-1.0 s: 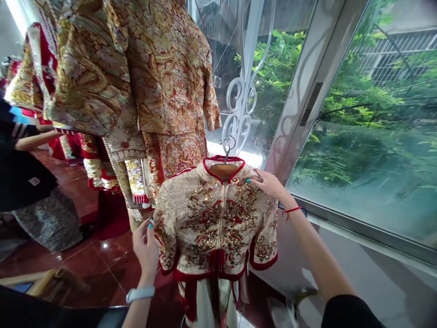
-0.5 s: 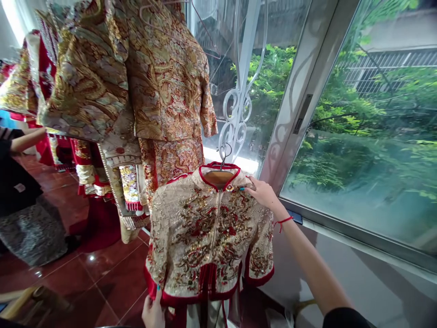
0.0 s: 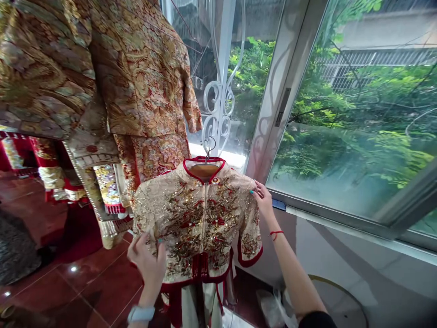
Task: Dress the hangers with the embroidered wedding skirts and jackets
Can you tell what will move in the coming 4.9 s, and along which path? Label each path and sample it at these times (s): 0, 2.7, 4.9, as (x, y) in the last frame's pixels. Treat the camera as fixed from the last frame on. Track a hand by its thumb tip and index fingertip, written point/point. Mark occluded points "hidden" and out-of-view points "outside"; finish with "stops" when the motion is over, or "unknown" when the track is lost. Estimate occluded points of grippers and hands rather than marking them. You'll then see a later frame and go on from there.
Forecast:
left hand: (160, 242)/(150, 232) (246, 184)/(241, 179) (194, 289)/(189, 291)
right hand: (253, 191)/(253, 183) (262, 234)/(261, 238) (235, 179)/(233, 172)

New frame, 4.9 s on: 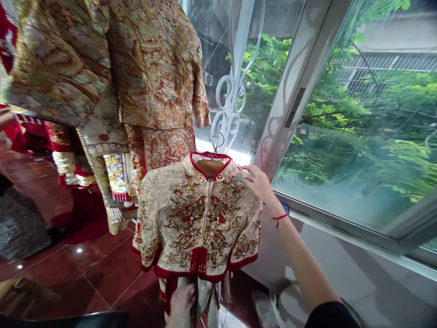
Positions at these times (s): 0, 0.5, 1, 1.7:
left hand: (190, 282)/(185, 284) (162, 273)/(156, 281) (131, 244)/(124, 238) (161, 167)/(161, 169)
right hand: (241, 177)/(238, 170) (187, 163)/(180, 165) (253, 168)/(253, 161) (259, 177)/(258, 179)

